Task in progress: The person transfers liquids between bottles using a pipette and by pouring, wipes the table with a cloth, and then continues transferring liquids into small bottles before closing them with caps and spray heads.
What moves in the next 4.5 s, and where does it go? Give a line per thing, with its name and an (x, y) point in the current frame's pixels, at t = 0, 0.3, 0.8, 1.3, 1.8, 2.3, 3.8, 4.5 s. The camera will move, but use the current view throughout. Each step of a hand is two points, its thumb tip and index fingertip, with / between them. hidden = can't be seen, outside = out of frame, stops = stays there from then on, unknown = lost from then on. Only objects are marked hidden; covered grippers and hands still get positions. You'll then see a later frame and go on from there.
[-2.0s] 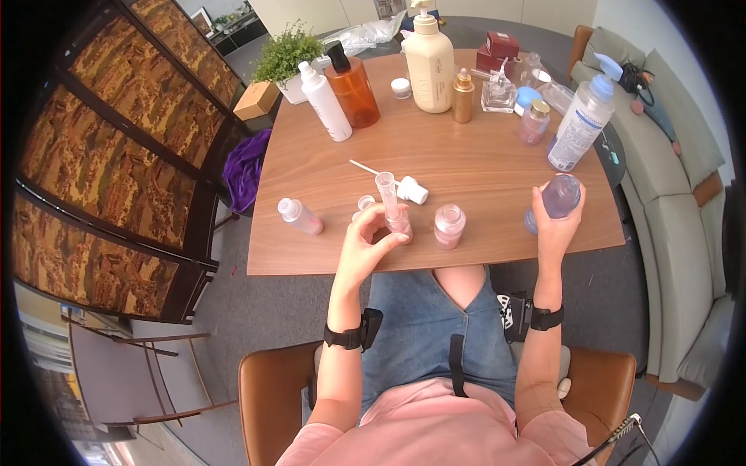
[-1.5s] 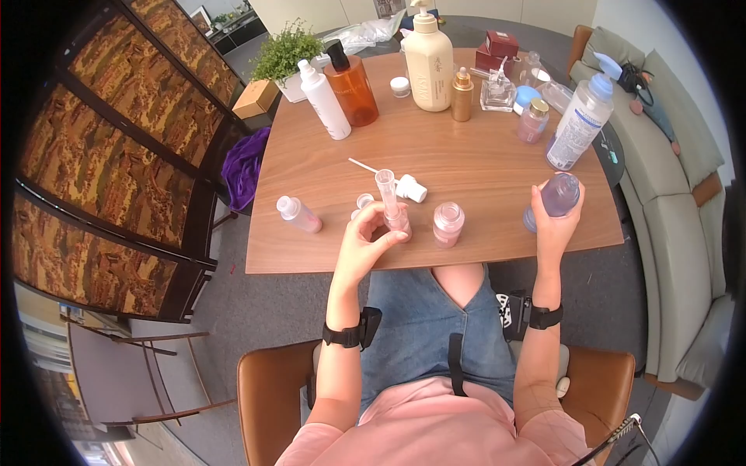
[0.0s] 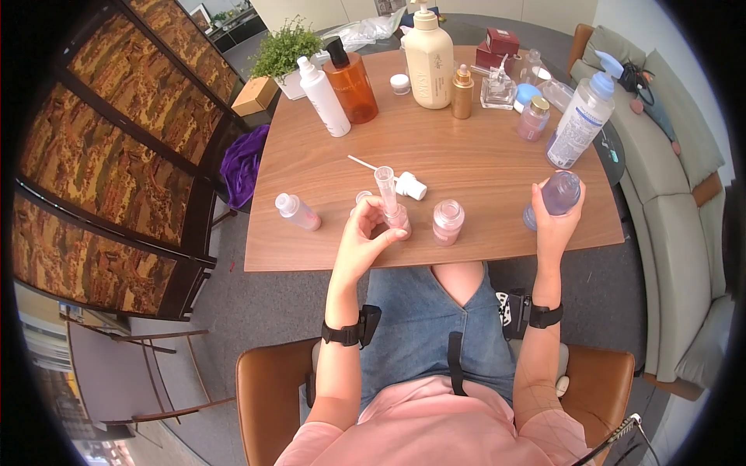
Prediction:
clear plastic syringe tube: (386, 184) (386, 184) (385, 184) (386, 183) (386, 183) (386, 184) (381, 185) (363, 187)

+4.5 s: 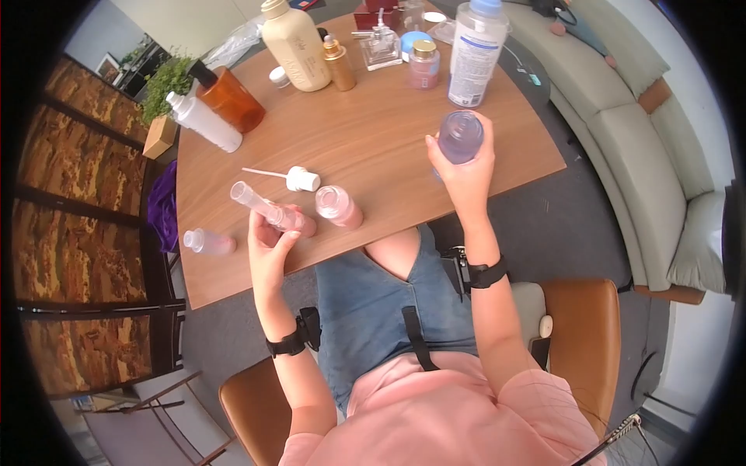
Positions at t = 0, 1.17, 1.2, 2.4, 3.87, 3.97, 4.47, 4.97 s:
left hand: (297, 230)/(276, 201) (305, 231)/(277, 212) (306, 231)/(277, 212) (303, 232)/(289, 193) stops

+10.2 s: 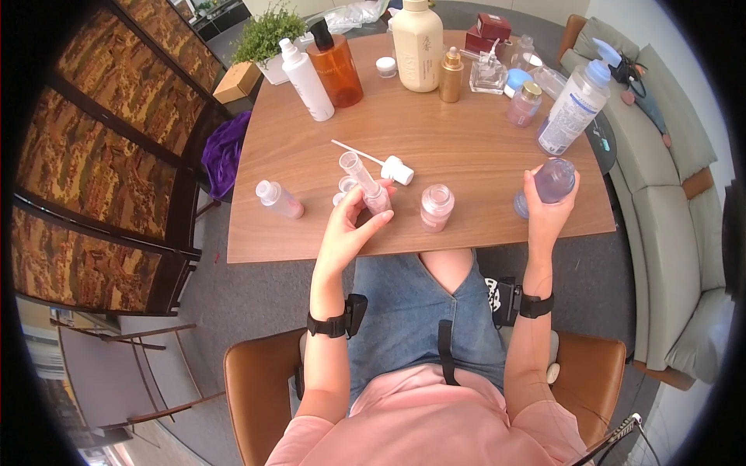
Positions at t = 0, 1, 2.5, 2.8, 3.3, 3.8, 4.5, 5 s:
translucent purple bottle: (550, 184) (550, 184) (502, 180) (502, 179) (502, 176) (502, 173) (501, 166) (499, 162)
right hand: (526, 173)/(552, 161) (526, 172)/(552, 160) (494, 186)/(466, 156) (491, 186)/(463, 159) (493, 182)/(462, 158) (497, 181)/(459, 157) (482, 182)/(457, 162) (473, 181)/(453, 161)

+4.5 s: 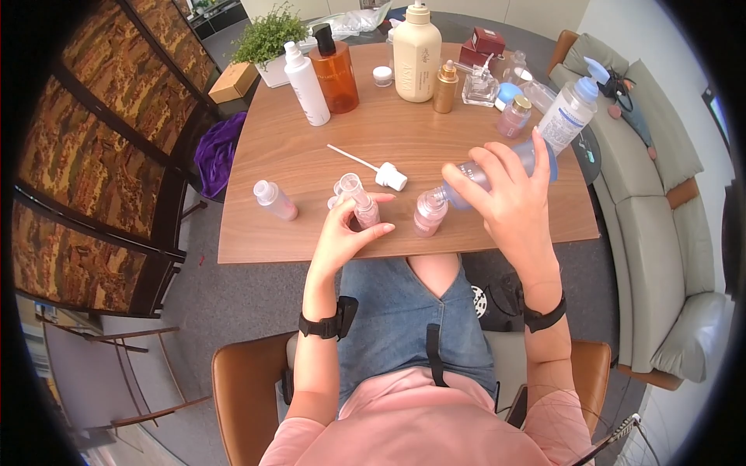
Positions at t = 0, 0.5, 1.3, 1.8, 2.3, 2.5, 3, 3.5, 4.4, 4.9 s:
translucent purple bottle: (494, 174) (490, 170) (484, 162) (478, 155) (476, 153) (471, 152) (460, 182) (480, 168) (469, 158) (469, 158)
wide-mouth pink glass bottle: (430, 213) (430, 213) (430, 213) (430, 213) (430, 213) (430, 213) (430, 213) (430, 213) (431, 207) (437, 179)
left hand: (394, 230)/(388, 199) (392, 230)/(387, 200) (391, 231)/(388, 199) (391, 230)/(388, 198) (392, 231)/(389, 194) (392, 231)/(388, 192) (391, 231)/(387, 193) (390, 230)/(386, 196) (389, 228)/(370, 196) (389, 232)/(377, 187)
right hand: (476, 188)/(453, 169) (468, 187)/(450, 168) (462, 187)/(444, 173) (456, 185)/(443, 172) (457, 184)/(445, 172) (456, 184)/(445, 172) (477, 190)/(448, 163) (468, 182)/(481, 136) (414, 224)/(438, 184) (417, 206)/(439, 160)

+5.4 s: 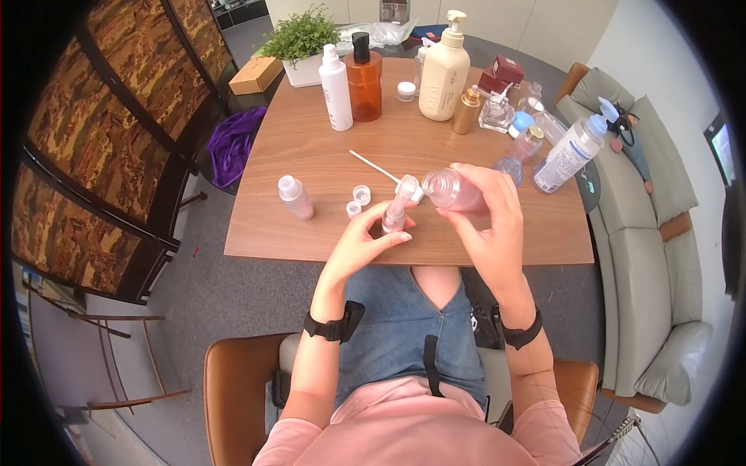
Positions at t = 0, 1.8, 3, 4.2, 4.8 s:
wide-mouth pink glass bottle: (456, 191) (445, 178) (477, 216) (479, 215) hidden
clear plastic syringe tube: (404, 193) hidden (394, 193) (385, 194) (385, 194)
right hand: (445, 211)/(456, 169) (455, 196)/(447, 154) (464, 225)/(478, 198) (465, 226)/(476, 198) unknown

